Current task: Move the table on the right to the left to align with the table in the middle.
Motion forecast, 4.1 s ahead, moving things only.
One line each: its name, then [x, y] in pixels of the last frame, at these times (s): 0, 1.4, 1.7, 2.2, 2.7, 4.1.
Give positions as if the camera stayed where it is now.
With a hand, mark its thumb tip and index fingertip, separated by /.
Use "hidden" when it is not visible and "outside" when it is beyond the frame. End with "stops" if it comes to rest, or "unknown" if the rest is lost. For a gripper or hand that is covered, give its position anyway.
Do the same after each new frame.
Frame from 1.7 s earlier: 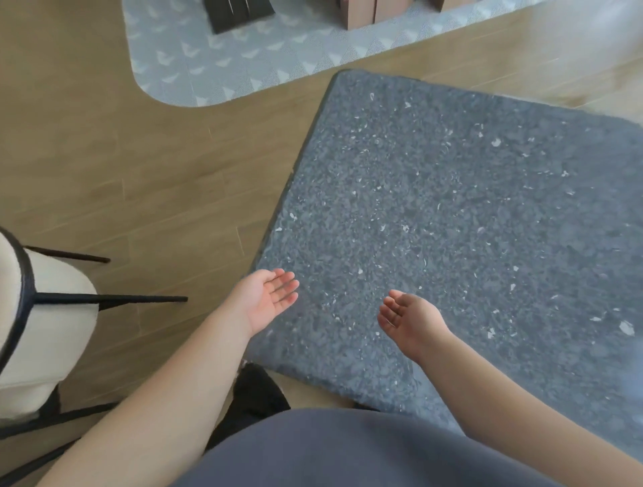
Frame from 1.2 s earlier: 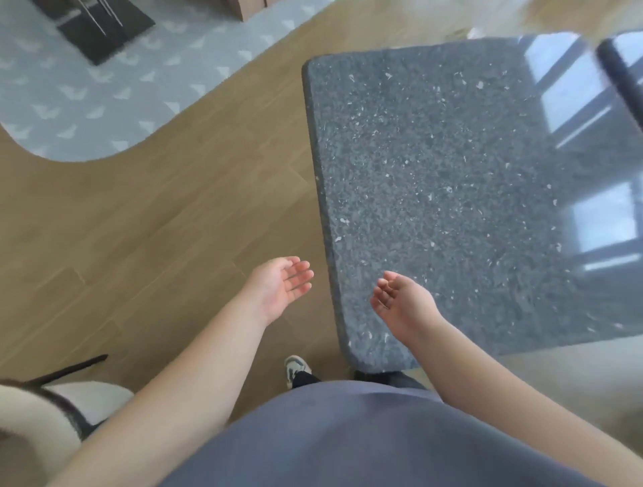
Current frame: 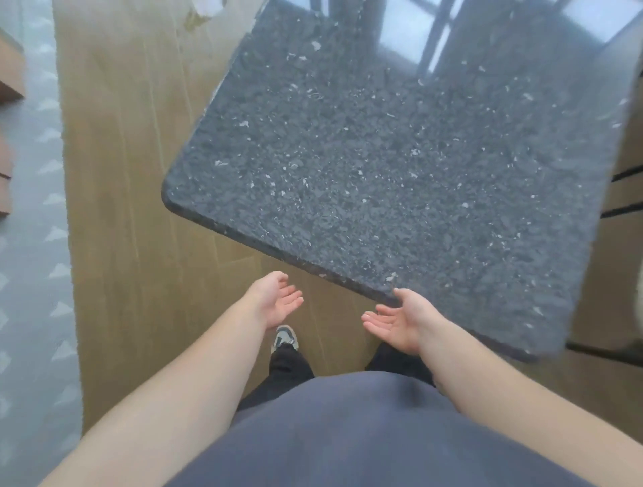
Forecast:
dark speckled square stone-top table: [422, 125] [391, 137] [390, 138] [398, 123] [401, 118] [423, 106]
left hand: [287, 280]/[286, 283] [301, 234]/[316, 245] [302, 234]/[316, 245] [314, 220]/[325, 237] [317, 216]/[333, 228] outside
right hand: [390, 291]/[373, 310] [430, 287]/[403, 278] [431, 286]/[404, 276] [445, 266]/[417, 260] [448, 268]/[419, 259] outside

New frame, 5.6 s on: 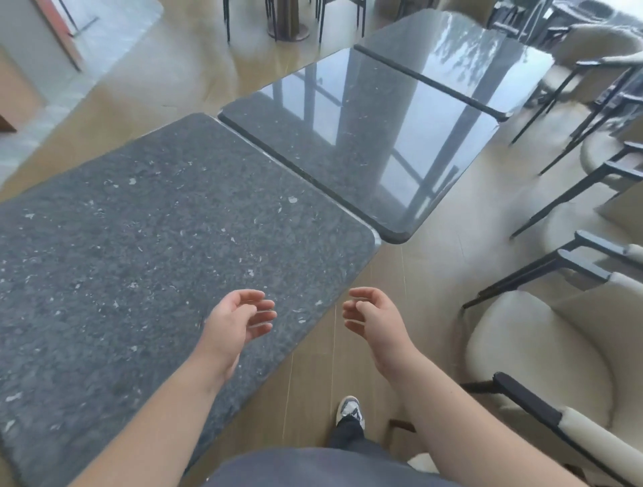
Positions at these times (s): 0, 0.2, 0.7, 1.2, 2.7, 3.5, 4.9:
dark speckled square stone-top table: [151, 256] [151, 256] [151, 256] [151, 256] [183, 267] [180, 265] [188, 266]
left hand: [250, 311]/[263, 299] [288, 297]/[297, 285] [261, 295]/[270, 283] [282, 300]/[286, 291] [287, 313]/[291, 320] [286, 314]/[293, 317] [300, 324]/[304, 328]
right hand: [359, 308]/[349, 295] [380, 288]/[368, 277] [350, 267]/[341, 260] [364, 259]/[354, 259] [351, 247]/[346, 258] [352, 248]/[347, 259] [364, 259]/[360, 271]

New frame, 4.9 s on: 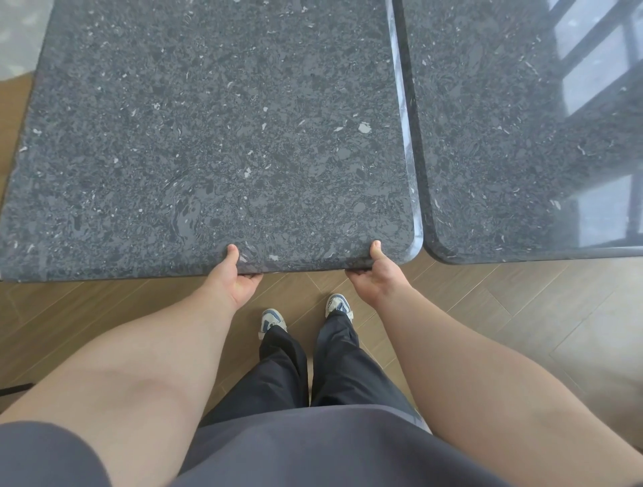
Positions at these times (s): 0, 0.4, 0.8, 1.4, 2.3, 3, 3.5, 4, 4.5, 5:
dark speckled square stone-top table: [216, 110] [214, 110] [215, 109] [229, 113] stops
left hand: [238, 240]/[248, 249] [239, 244]/[247, 249] [251, 250]/[244, 255] [301, 211]/[316, 207] [273, 144]/[288, 145] [248, 186]/[262, 191] outside outside outside outside
right hand: [367, 239]/[358, 248] [369, 240]/[360, 250] [373, 262]/[370, 254] [367, 238]/[362, 221] [364, 313]/[381, 283] [292, 392]/[316, 366] [59, 446]/[57, 415] outside outside outside

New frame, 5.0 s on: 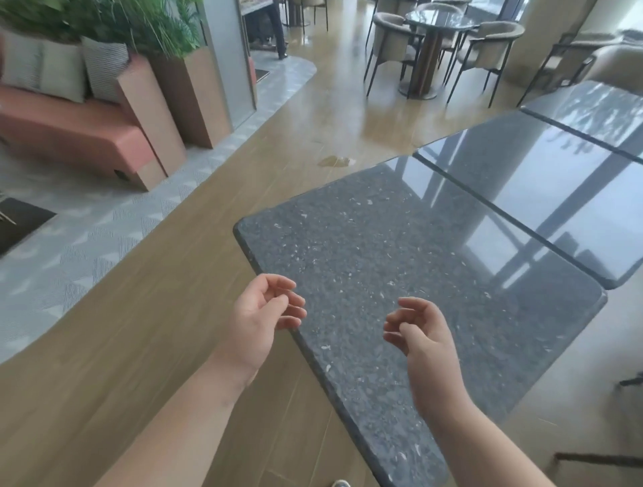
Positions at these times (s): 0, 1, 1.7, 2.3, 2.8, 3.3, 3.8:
dark speckled square stone-top table: [417, 281] [417, 281] [417, 281] [417, 281] [417, 281] [417, 281] [387, 277]
left hand: [282, 299]/[293, 291] [132, 149]/[141, 145] [227, 94]/[232, 92] [298, 90]/[302, 89] [369, 123]/[373, 128] [387, 156]/[383, 164] [404, 162]/[395, 172]
right hand: [405, 331]/[395, 306] [208, 173]/[204, 156] [269, 128]/[273, 117] [294, 123]/[303, 118] [351, 149]/[360, 147] [347, 164]/[350, 161] [346, 185]/[350, 191]

